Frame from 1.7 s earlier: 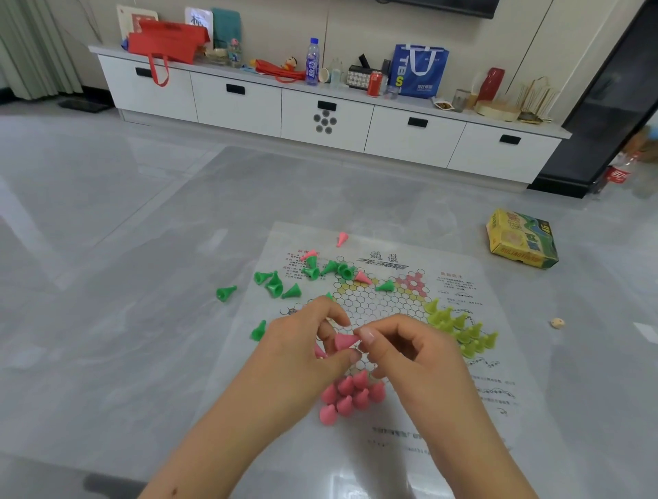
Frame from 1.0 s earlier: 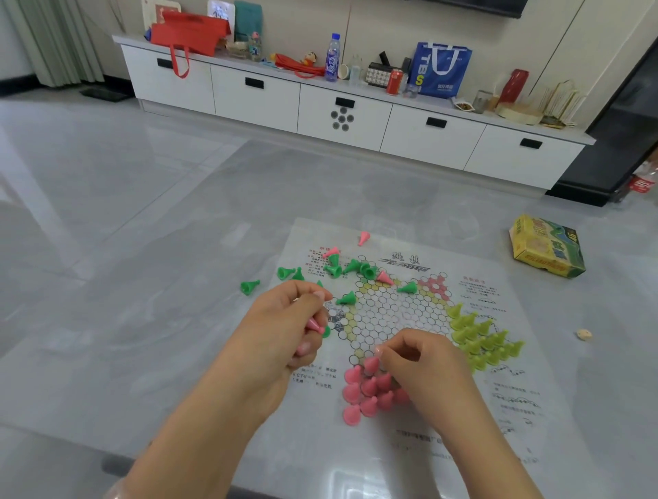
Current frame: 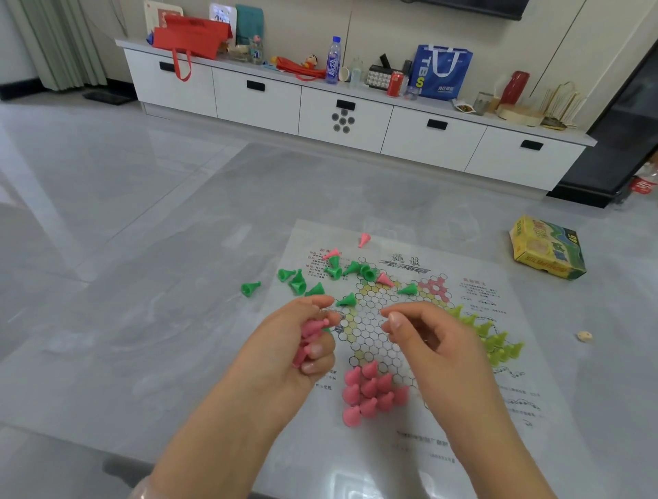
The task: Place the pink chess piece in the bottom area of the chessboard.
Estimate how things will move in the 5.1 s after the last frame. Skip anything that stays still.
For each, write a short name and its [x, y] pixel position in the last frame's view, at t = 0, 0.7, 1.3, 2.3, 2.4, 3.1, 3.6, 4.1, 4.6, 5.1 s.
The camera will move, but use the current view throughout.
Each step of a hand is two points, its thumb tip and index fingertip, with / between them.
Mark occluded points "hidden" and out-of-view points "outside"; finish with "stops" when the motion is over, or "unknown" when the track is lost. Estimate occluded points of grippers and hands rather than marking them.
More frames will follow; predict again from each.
pink cone chess piece: [314, 327] [385, 315] [357, 356] stops
pink cone chess piece: hidden [301, 344] [289, 311] [341, 316] [357, 313] [517, 282] [565, 277] [529, 282] [515, 285] [503, 287]
pink cone chess piece: [301, 355] [290, 360] [279, 322] [325, 343] [329, 343] hidden hidden hidden hidden hidden
left hand: [325, 313]/[337, 302] [312, 320]/[322, 313] [300, 298]/[305, 299] [342, 326]/[367, 304] [343, 328]/[365, 305] [334, 233]/[349, 227] [338, 247]/[333, 252] [376, 238]/[363, 234] [386, 234]/[388, 241] [396, 273]/[380, 262]
right hand: [388, 315]/[378, 320] [392, 306]/[384, 317] [368, 354]/[357, 362] [339, 318]/[325, 310] [339, 330]/[324, 312] [483, 280]/[473, 283] [518, 276]/[499, 278] [493, 279]/[476, 282] [483, 277]/[474, 279] [475, 285]/[469, 283]

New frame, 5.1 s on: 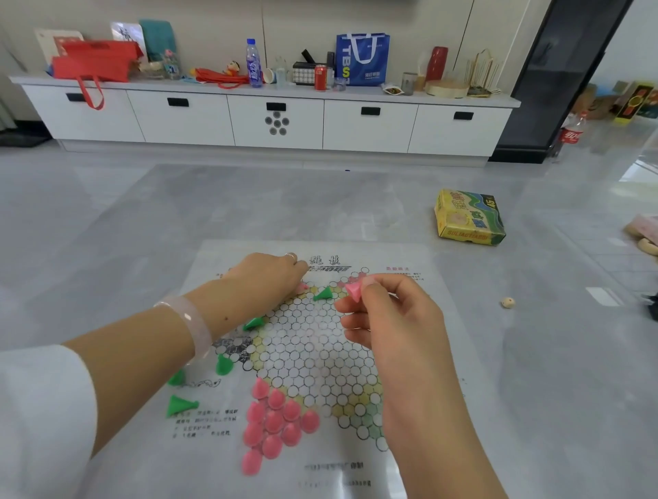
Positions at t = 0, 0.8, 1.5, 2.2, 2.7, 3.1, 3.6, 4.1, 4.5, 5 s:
pink cone chess piece: [355, 289] [325, 405] [323, 413] [316, 418] stops
pink cone chess piece: hidden hidden [216, 374] [216, 373] [229, 378] [233, 373] [223, 359] [215, 347] [211, 346] [238, 358]
pink cone chess piece: [301, 288] [194, 357] [234, 367] [238, 367] [245, 382] [275, 375] [300, 405] [296, 407] [295, 409] [289, 413]
left hand: [309, 278]/[293, 269] [205, 349]/[216, 349] [238, 355]/[256, 338] [249, 357]/[262, 355] [271, 361]/[265, 360] [270, 360]/[270, 351] [224, 357]/[248, 348] [219, 349]/[244, 343] [216, 347]/[242, 341] [261, 346]/[276, 347]
right hand: [355, 284]/[347, 284] [329, 385]/[321, 395] [326, 401]/[324, 405] [304, 396]/[297, 384] [268, 363]/[249, 361] [297, 346]/[283, 361] [311, 385]/[301, 394] [307, 387]/[299, 395] [306, 389]/[299, 397] [248, 362]/[229, 354]

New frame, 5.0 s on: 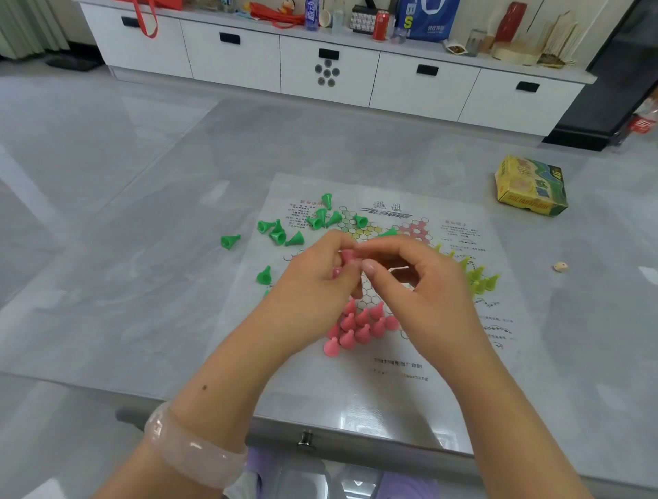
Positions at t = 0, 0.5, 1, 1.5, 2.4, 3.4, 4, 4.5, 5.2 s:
pink cone chess piece: hidden hidden hidden hidden hidden hidden hidden [298, 264] [279, 250]
pink cone chess piece: hidden hidden hidden hidden [310, 252] [349, 256] [353, 265] [347, 290] [347, 291]
pink cone chess piece: [347, 256] [356, 257] [364, 257] [362, 300] stops
left hand: [362, 252]/[375, 255] [355, 246]/[357, 295] [332, 247]/[360, 255] [303, 259]/[324, 244] [314, 248]/[322, 237] [351, 231]/[362, 266] [309, 257]/[326, 242] [323, 269]/[312, 241] [278, 250]/[296, 243]
right hand: [357, 260]/[348, 248] [342, 275]/[345, 271] [373, 253]/[366, 255] [372, 292]/[364, 296] [370, 296]/[362, 301] [353, 247]/[347, 250] [361, 251]/[350, 262] [358, 285]/[346, 290] [360, 286]/[346, 292]

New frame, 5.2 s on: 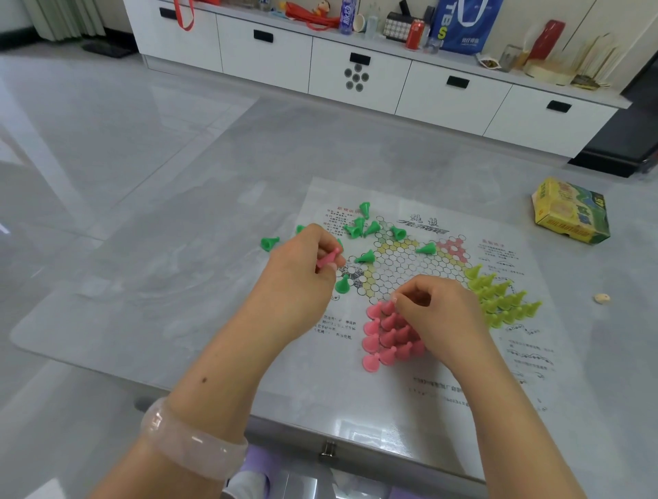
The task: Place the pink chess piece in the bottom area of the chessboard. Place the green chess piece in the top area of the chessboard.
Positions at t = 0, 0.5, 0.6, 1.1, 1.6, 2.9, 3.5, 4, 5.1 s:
pink cone chess piece: [328, 259] [350, 270] [358, 275] [366, 274] [376, 297] stops
bunch of green cone chess pieces: [361, 228] [361, 228] [361, 228] [361, 228] [361, 228] [361, 228] [354, 228] [304, 235] [285, 246]
left hand: [326, 260]/[348, 255] [355, 271]/[358, 247] [367, 276]/[365, 250] [376, 273]/[372, 250] [325, 241]/[333, 236] [313, 284]/[304, 256] [305, 272]/[320, 246] [292, 233]/[299, 211] [293, 229]/[305, 214]
right hand: [403, 302]/[389, 308] [400, 263]/[391, 264] [387, 265]/[376, 268] [377, 263]/[366, 275] [384, 291]/[375, 299] [386, 261]/[382, 245] [343, 237]/[355, 207] [302, 242]/[305, 223] [304, 207]/[290, 196]

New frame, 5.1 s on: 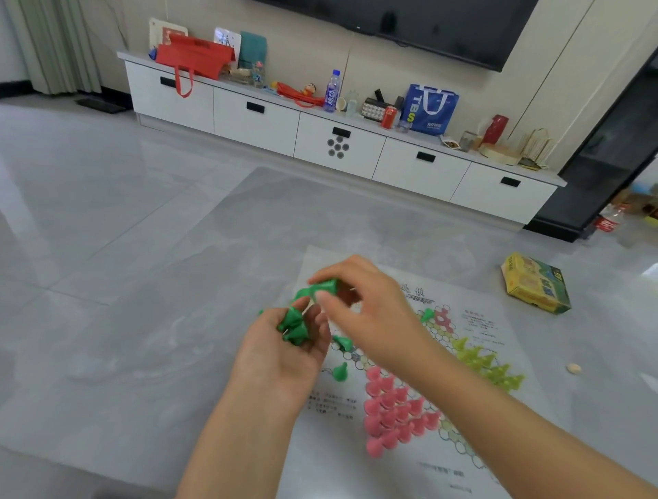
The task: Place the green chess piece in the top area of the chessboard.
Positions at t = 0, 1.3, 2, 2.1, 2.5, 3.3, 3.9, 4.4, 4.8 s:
bunch of green cone chess pieces: [293, 325] [313, 327] [297, 314] [300, 309] [304, 312] [340, 254] [340, 260] [360, 271] [354, 265]
green cone chess piece: [325, 288] [416, 292] [374, 287] [373, 287] [372, 286] hidden hidden [373, 284] [373, 284]
green cone chess piece: [354, 285] [354, 285] [354, 285] [354, 285] [354, 285] [354, 285] [359, 298] [391, 285] [377, 293]
left hand: [299, 308]/[314, 295] [305, 295]/[323, 298] [302, 295]/[317, 288] [303, 293]/[318, 283] [311, 294]/[324, 282] [353, 247]/[358, 244] [345, 257]/[345, 253] [363, 269]/[360, 268] [357, 266]/[354, 264]
right hand: [316, 291]/[303, 281] [420, 286]/[418, 281] [378, 277]/[374, 277] [377, 278]/[373, 278] [377, 279]/[372, 276] [356, 279]/[353, 286] [346, 287]/[359, 297] [390, 284]/[387, 282] [380, 288]/[374, 283]

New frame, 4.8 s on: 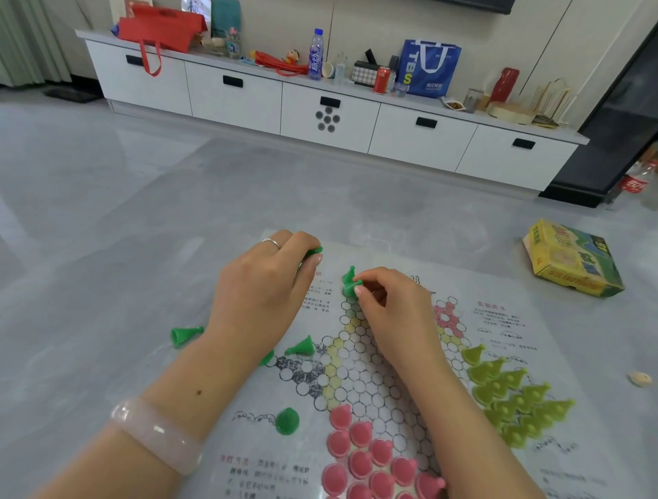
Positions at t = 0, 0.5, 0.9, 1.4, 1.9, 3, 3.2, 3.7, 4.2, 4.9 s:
bunch of green cone chess pieces: [313, 252] [312, 252] [309, 251] [314, 262] [309, 261] [302, 260] [303, 260] [299, 259] [297, 279] hidden
green cone chess piece: [432, 323] [432, 323] [432, 323] hidden hidden [366, 283] stops
green cone chess piece: hidden hidden hidden hidden hidden hidden hidden hidden [330, 267] [384, 253]
left hand: [315, 253]/[314, 250] [314, 251]/[315, 250] [310, 251]/[310, 248] [318, 262]/[317, 259] [310, 260]/[309, 260] [307, 258]/[309, 255] [308, 258]/[309, 256] [306, 257]/[306, 253] [322, 249]/[325, 273] [340, 302]/[320, 315]
right hand: [358, 281]/[350, 274] [354, 287]/[352, 287] [352, 286]/[350, 286] [416, 257]/[408, 249] [404, 334]/[402, 316] [372, 273]/[368, 270] [371, 277]/[366, 274] [366, 280]/[363, 277] [330, 273]/[324, 246] [379, 253]/[382, 250]

